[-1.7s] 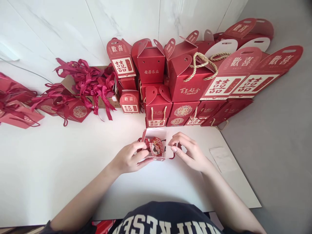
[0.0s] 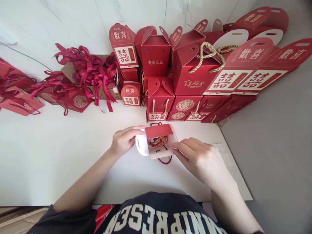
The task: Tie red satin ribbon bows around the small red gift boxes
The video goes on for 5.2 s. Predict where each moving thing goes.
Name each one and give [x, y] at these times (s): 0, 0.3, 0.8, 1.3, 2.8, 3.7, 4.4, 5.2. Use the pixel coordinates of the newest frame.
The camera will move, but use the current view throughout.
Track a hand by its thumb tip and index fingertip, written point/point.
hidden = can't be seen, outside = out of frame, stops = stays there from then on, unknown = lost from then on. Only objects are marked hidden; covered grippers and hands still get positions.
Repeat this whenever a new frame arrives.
small red gift box with cord handles: [157, 141] [157, 141] [156, 139] [159, 142] [163, 136] [162, 133] [159, 135] [154, 135]
round red and white decorative card: [157, 140] [157, 140] [162, 134] [169, 125] [162, 138] hidden hidden hidden
left hand: [137, 133]/[143, 134] [142, 135]/[146, 138] [143, 140]/[152, 128] [147, 140]/[153, 128] [155, 144]/[157, 134] [162, 149]/[159, 108] [165, 145]/[161, 120] [94, 78]/[99, 77]
right hand: [177, 150]/[178, 153] [175, 151]/[169, 151] [159, 141]/[157, 138] [177, 122]/[179, 125] [169, 124]/[166, 124] [162, 132]/[165, 110] [162, 142]/[158, 133] [171, 137]/[166, 131]

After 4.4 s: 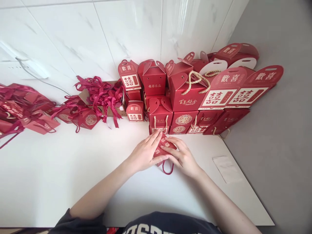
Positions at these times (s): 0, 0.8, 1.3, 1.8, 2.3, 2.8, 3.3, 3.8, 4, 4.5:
red satin ribbon: hidden [106, 103] [116, 111] [139, 133] [154, 134] [177, 140] [163, 129] [173, 132] [183, 130] [184, 143]
left hand: [169, 158]/[164, 134] [106, 100]/[110, 99] unknown
right hand: [166, 156]/[162, 147] [174, 150]/[169, 145] [176, 145]/[170, 141] [154, 137]/[147, 132] [173, 169]/[157, 174] [187, 127]/[174, 119] [168, 138]/[165, 143] [196, 122]/[188, 115] [215, 115]/[206, 109] [226, 132]/[222, 127]

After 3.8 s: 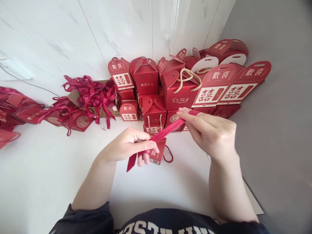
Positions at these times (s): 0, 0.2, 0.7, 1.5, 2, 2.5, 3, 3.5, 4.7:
small red gift box with cord handles: [155, 150] [155, 150] [155, 150] [152, 150] [149, 152] [149, 154] [148, 154] [148, 154] [146, 159]
red satin ribbon: [166, 132] [175, 129] [178, 142] [172, 131] [174, 144] [169, 147] [167, 150] [162, 177] [173, 150]
left hand: [156, 145]/[156, 153] [148, 153]/[151, 161] [142, 151]/[136, 162] [148, 153]/[151, 145] [137, 139]/[145, 144] [149, 148]/[152, 147] [150, 149]/[151, 151] [148, 153]/[148, 148] [162, 149]/[169, 142]
right hand: [188, 121]/[180, 115] [207, 113]/[198, 108] [219, 129]/[215, 124] [169, 125]/[172, 132] [170, 140]/[179, 146] [166, 143]/[174, 151] [162, 145]/[167, 151] [161, 142]/[163, 144] [172, 144]/[168, 139]

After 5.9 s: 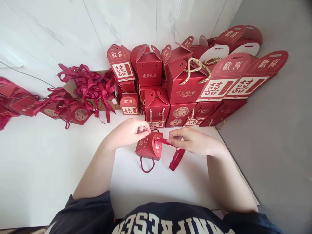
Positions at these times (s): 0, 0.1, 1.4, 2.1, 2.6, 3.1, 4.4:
red satin ribbon: [177, 153] [178, 153] [175, 161] [163, 140] [157, 141] stops
left hand: [149, 133]/[148, 136] [150, 135]/[149, 139] [153, 143]/[151, 147] [144, 143]/[145, 138] [134, 138]/[135, 138] [135, 139]/[138, 138] unknown
right hand: [168, 140]/[180, 146] [167, 142]/[180, 147] [162, 143]/[168, 149] [167, 128]/[161, 136] [151, 134]/[151, 143] [152, 131]/[152, 140] [171, 142]/[170, 142]

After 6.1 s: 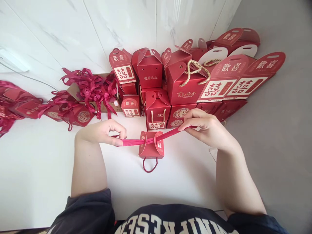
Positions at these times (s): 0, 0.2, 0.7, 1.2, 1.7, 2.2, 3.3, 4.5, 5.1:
small red gift box with cord handles: [152, 145] [152, 145] [152, 145] [152, 145] [152, 145] [156, 150] [160, 156] [161, 154] [161, 151]
red satin ribbon: [156, 139] [155, 139] [153, 140] [151, 139] [151, 140] [174, 125] [167, 122] [168, 126] [171, 126]
left hand: [125, 144]/[117, 144] [117, 138]/[108, 143] [107, 113]/[107, 123] [92, 134]/[89, 135] [76, 131]/[76, 128] [150, 113]/[154, 111] [176, 103]/[163, 99] [162, 162]/[166, 140] [163, 152]/[164, 147]
right hand: [185, 127]/[180, 131] [189, 125]/[186, 128] [188, 133]/[189, 136] [206, 128]/[201, 126] [204, 125]/[202, 121] [187, 92]/[195, 80] [186, 94]/[180, 90] [174, 123]/[177, 123] [178, 113]/[183, 116]

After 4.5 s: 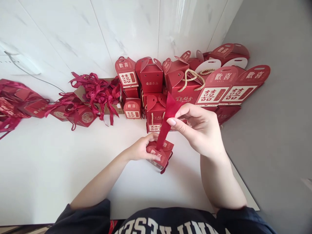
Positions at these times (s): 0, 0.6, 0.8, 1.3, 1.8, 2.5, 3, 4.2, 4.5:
red satin ribbon: [165, 125] [168, 125] [169, 125] [169, 125] [173, 134] [167, 141] [172, 141] [162, 149] [159, 153]
left hand: [161, 161]/[164, 141] [161, 152]/[163, 147] [162, 150]/[163, 149] [164, 150]/[165, 146] [164, 151]/[161, 150] [165, 151]/[162, 151] [165, 146]/[166, 148] [164, 147]/[163, 151] [165, 146]/[163, 150]
right hand: [170, 121]/[173, 122] [175, 114]/[179, 117] [175, 114]/[181, 117] [173, 115]/[178, 121] [182, 134]/[182, 130] [166, 141]/[165, 143] [181, 146]/[181, 146] [154, 172]/[147, 169] [166, 152]/[163, 150]

